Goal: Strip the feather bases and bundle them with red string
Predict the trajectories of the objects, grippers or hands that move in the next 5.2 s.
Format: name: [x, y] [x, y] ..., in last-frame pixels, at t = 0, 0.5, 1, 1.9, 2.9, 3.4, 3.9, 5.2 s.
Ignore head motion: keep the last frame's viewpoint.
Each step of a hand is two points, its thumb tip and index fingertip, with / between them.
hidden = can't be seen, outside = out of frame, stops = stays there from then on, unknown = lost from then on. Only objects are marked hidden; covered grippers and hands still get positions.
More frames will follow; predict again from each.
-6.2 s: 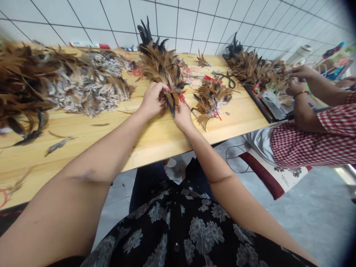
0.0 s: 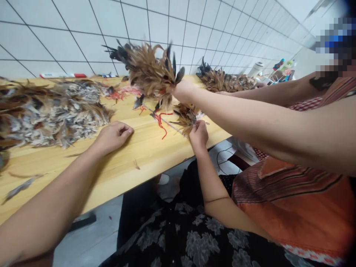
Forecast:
large brown feather duster with black tip: [179, 86] [187, 84] [195, 82] stops
small bunch of brown feathers: hidden hidden hidden hidden hidden [91, 115] [96, 114] [115, 110]
left hand: [130, 130]/[131, 134] [130, 131]/[130, 134] [130, 132]/[130, 134] [131, 128]/[133, 130] [158, 122]/[159, 119] [83, 127]/[83, 127] [98, 128]/[97, 129] [126, 118]/[111, 126]
right hand: [196, 126]/[194, 123] [194, 127]/[193, 124] [193, 127]/[191, 124] [169, 99]/[165, 95] [166, 109]/[160, 104] [163, 107]/[158, 105] [131, 118]/[130, 119] [100, 127]/[120, 130]

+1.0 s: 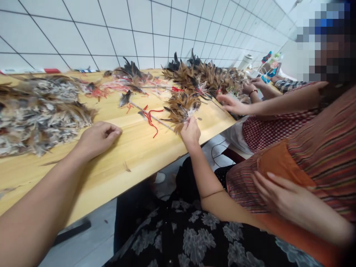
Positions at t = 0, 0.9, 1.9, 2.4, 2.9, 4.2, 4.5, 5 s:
small bunch of brown feathers: hidden hidden hidden [70, 115] [75, 114] [97, 109] [100, 109] [96, 116]
left hand: [118, 132]/[118, 134] [118, 128]/[121, 130] [148, 120]/[150, 117] [61, 130]/[60, 130] [80, 129]/[79, 131] [111, 117]/[95, 127] [116, 118]/[100, 127] [118, 123]/[106, 126]
right hand: [186, 123]/[184, 121] [157, 94]/[154, 90] [155, 105]/[149, 100] [152, 103]/[147, 101] [118, 117]/[117, 118] [81, 128]/[105, 130] [93, 126]/[107, 130] [115, 127]/[113, 128]

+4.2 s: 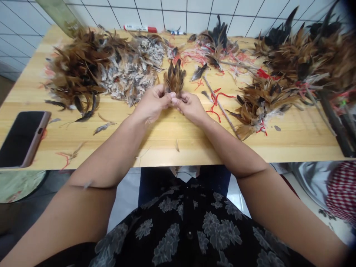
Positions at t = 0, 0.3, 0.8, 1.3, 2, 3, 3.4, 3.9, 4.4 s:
small bunch of brown feathers: [175, 80] [177, 82] [171, 86] [157, 82] [164, 83] [173, 85] [167, 84] [157, 80] [158, 80]
left hand: [182, 92]/[167, 97] [187, 95]/[171, 99] [184, 100]/[175, 100] [170, 83]/[163, 87] [181, 94]/[172, 99] [188, 106]/[178, 105] [191, 102]/[177, 105] [179, 90]/[165, 93] [179, 89]/[167, 95]
right hand: [158, 96]/[172, 103] [166, 96]/[174, 103] [180, 102]/[177, 102] [167, 96]/[173, 100] [165, 101]/[174, 104] [165, 98]/[176, 110] [163, 96]/[175, 110] [160, 98]/[168, 101] [158, 94]/[169, 103]

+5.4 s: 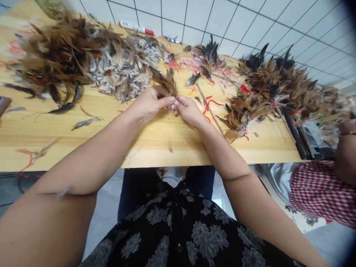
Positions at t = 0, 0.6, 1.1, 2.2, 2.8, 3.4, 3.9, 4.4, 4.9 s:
small bunch of brown feathers: [166, 84] [211, 66] [233, 83] [191, 84] [194, 89] [187, 86] [187, 87] [188, 85] [195, 89]
left hand: [183, 101]/[171, 104] [172, 94]/[168, 92] [184, 112]/[186, 111] [205, 90]/[192, 98] [205, 95]/[195, 102] [201, 91]/[193, 99] [200, 92]/[193, 98] [202, 94]/[192, 101] [206, 103]/[194, 101]
right hand: [167, 100]/[171, 107] [200, 81]/[204, 93] [221, 89]/[218, 101] [193, 99]/[197, 110] [189, 102]/[195, 111] [185, 105]/[192, 99] [188, 101]/[193, 96] [188, 100]/[192, 100] [183, 103]/[193, 110]

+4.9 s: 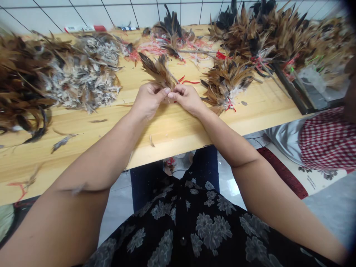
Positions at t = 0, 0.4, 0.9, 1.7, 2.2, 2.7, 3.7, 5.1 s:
small bunch of brown feathers: [160, 73] [160, 74] [154, 76] [149, 72] [153, 74] [157, 74] [164, 70] hidden
piece of red string: [182, 97] [182, 97] [182, 97] [182, 97] [182, 97] [182, 97] [182, 97] [178, 90]
left hand: [178, 85]/[165, 87] [175, 87]/[169, 90] [175, 85]/[166, 89] [167, 81]/[158, 84] [176, 85]/[163, 90] [179, 86]/[166, 91] [176, 85]/[164, 87] [175, 80]/[172, 79]

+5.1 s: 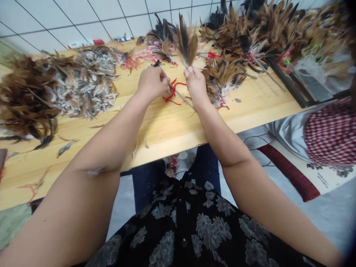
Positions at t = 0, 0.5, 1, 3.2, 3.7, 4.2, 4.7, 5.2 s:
small bunch of brown feathers: hidden [177, 50] [165, 63] [153, 77] [157, 77] [154, 115] [137, 92] [159, 110]
piece of red string: [172, 93] [169, 93] [170, 97] [165, 98] [167, 96] [161, 97] [154, 98] hidden
left hand: [169, 83]/[165, 82] [172, 81]/[167, 81] [172, 87]/[167, 85] [154, 97]/[148, 95] [155, 100]/[153, 101] [159, 103]/[149, 98] unknown

